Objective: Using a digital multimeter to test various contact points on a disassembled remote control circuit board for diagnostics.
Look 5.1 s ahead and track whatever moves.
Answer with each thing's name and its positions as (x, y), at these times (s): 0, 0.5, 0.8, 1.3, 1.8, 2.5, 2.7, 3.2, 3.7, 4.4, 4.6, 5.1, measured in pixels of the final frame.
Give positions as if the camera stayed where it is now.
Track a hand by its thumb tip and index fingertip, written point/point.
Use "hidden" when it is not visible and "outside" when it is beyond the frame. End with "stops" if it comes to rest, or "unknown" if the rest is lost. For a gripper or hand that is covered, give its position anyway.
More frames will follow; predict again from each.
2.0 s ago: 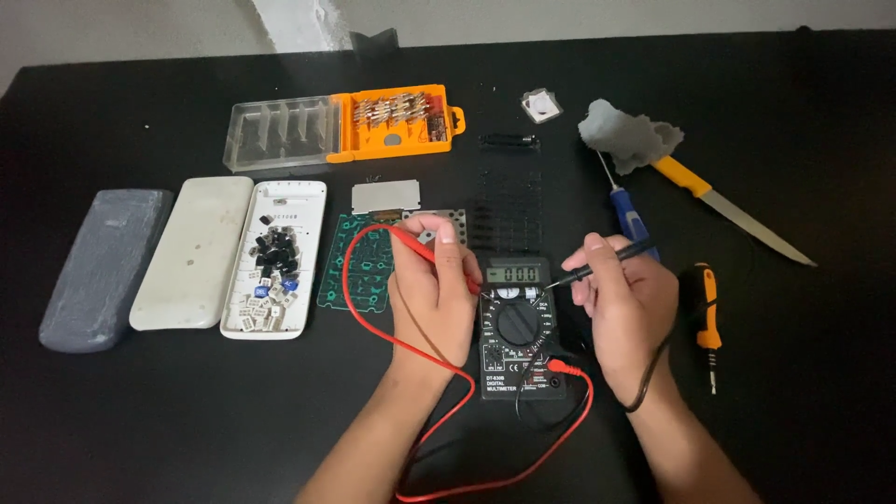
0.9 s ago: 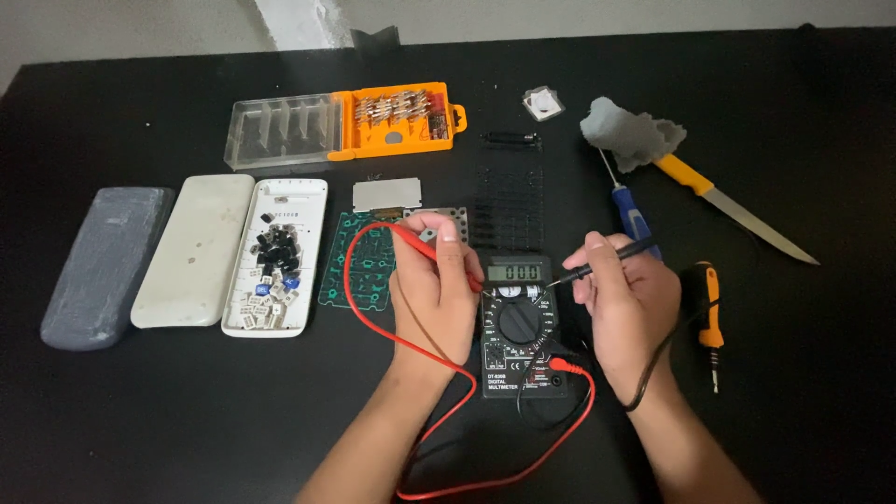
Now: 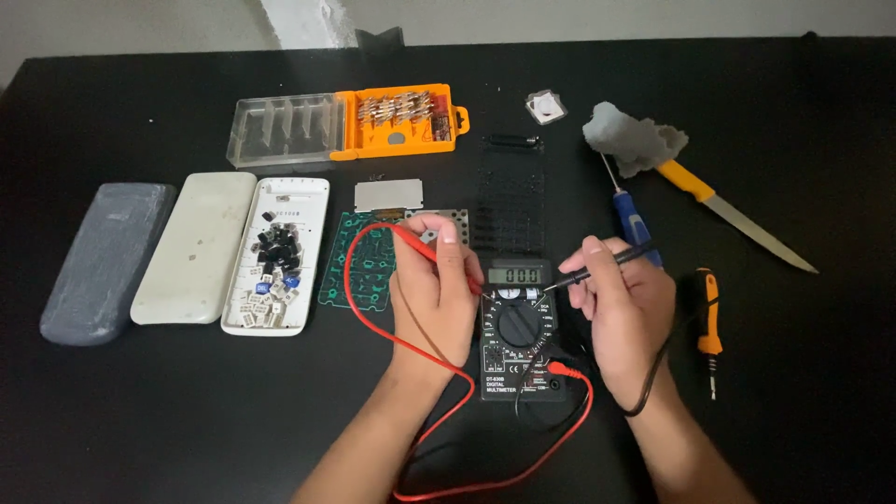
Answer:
black digital multimeter: (519, 329) (519, 329) (519, 329) (519, 329) (519, 329) (519, 329) (519, 329) (519, 329) (519, 329) (526, 347) (524, 385) (521, 414)
red test probe: (435, 256) (435, 257) (435, 258) (435, 256) (436, 256) (436, 256) (436, 256) (421, 256) (464, 282) (373, 374) (340, 394) (335, 384)
black test probe: (605, 265) (605, 264) (604, 265) (604, 263) (605, 264) (604, 264) (604, 264) (618, 254) (653, 264) (615, 328) (610, 363) (613, 398)
small black and white battery: (517, 293) (517, 293) (517, 293) (517, 293) (517, 293) (517, 293) (517, 293) (517, 293) (517, 293) (416, 347) (379, 367) (372, 363)
left hand: (442, 233)/(449, 231) (440, 232)/(446, 229) (441, 233)/(448, 231) (442, 233)/(449, 233) (441, 233)/(448, 231) (441, 233)/(448, 230) (441, 233)/(448, 230) (429, 227)/(443, 232) (505, 275)/(505, 262) (411, 373)/(385, 386) (371, 394)/(350, 396) (364, 382)/(350, 379)
right hand: (591, 242)/(562, 279) (591, 242)/(563, 278) (593, 240)/(563, 278) (589, 242)/(561, 278) (591, 244)/(563, 279) (591, 237)/(563, 274) (590, 241)/(561, 275) (620, 224)/(577, 253) (623, 230)/(584, 225) (555, 323)/(567, 306) (549, 359)/(560, 342) (546, 389)/(562, 379)

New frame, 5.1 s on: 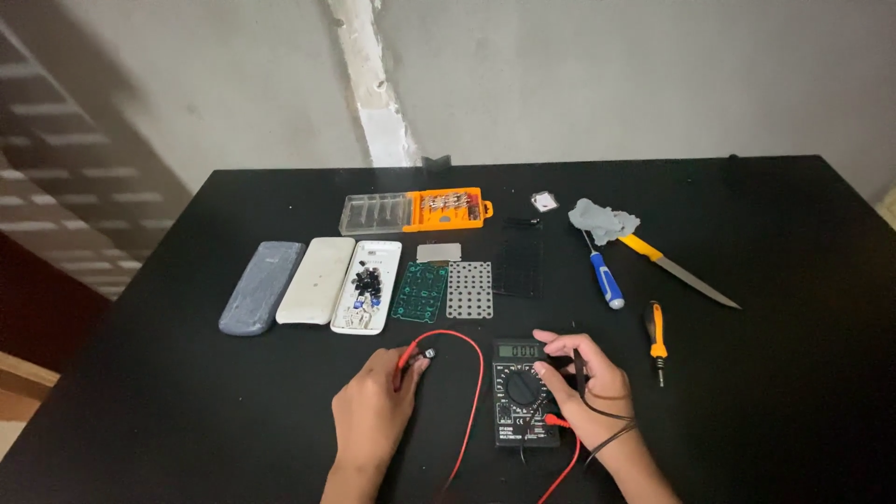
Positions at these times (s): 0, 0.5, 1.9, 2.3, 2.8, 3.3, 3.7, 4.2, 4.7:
black digital multimeter: (524, 391) (524, 393) (519, 386) (521, 387) (517, 392) (536, 404) (531, 408) (537, 416) (527, 423)
red test probe: (402, 365) (413, 389) (496, 467) (497, 466) (490, 451) (519, 444) (531, 439) (521, 413) (502, 428)
black test probe: (580, 370) (583, 409) (542, 396) (543, 394) (586, 408) (562, 473) (577, 471) (581, 452) (565, 447)
left hand: (421, 364)/(411, 365) (450, 385)/(445, 374) (495, 464)/(502, 464) (498, 456)/(486, 474) (495, 438)/(504, 411) (504, 437)/(506, 392) (529, 461)/(523, 401) (431, 360)/(429, 344) (417, 357)/(425, 335)
right hand: (537, 365)/(547, 358) (525, 400)/(544, 394) (518, 379)/(535, 394) (522, 379)/(537, 387) (548, 375)/(567, 409) (516, 442)/(536, 480) (532, 445)/(550, 486) (531, 416)/(548, 456) (519, 434)/(533, 445)

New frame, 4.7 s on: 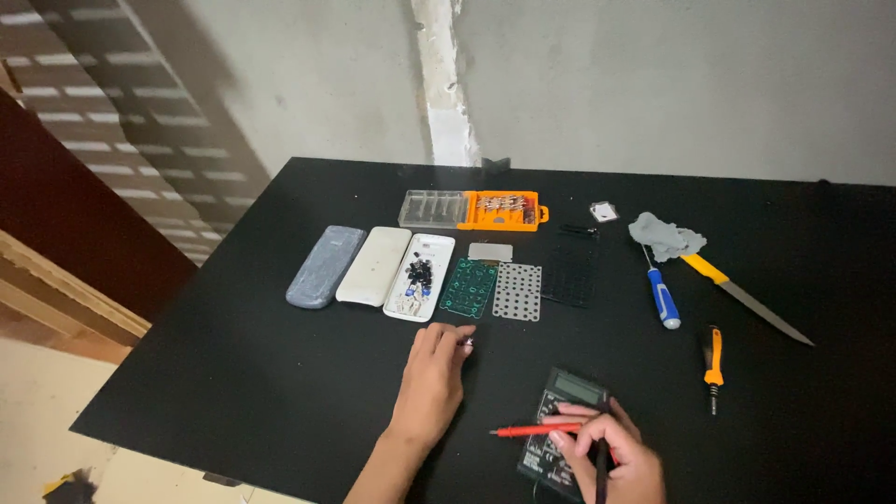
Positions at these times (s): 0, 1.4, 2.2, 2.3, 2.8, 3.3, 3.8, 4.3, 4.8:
black digital multimeter: (564, 430) (562, 430) (563, 437) (562, 438) (564, 445) (574, 484) (570, 482) (554, 456) (559, 460)
red test probe: (539, 430) (537, 434) (539, 431) (538, 432) (540, 441) (549, 487) (543, 473) (594, 407) (575, 412)
black test probe: (602, 459) (601, 453) (601, 461) (601, 463) (605, 476) outside outside (662, 463) (642, 470)
small black and white battery: (466, 342) (530, 245) (517, 252) stops
green circuit board: (468, 288) (468, 288) (488, 284) (478, 283) (471, 360) (545, 376) (566, 361) stops
left hand: (463, 348)/(473, 329) (530, 258)/(537, 229) (493, 294)/(488, 269) (497, 312)/(483, 283) (489, 398)/(485, 362) (526, 395)/(549, 374) (527, 382)/(567, 345) (487, 395)/(499, 377) (564, 462)/(555, 446)
right hand: (555, 438)/(569, 451) (556, 432)/(578, 458) (553, 434)/(580, 462) (554, 436)/(578, 460) (555, 446)/(574, 468) (570, 487)/outside (561, 481)/outside (611, 430)/(638, 459) (593, 425)/(611, 453)

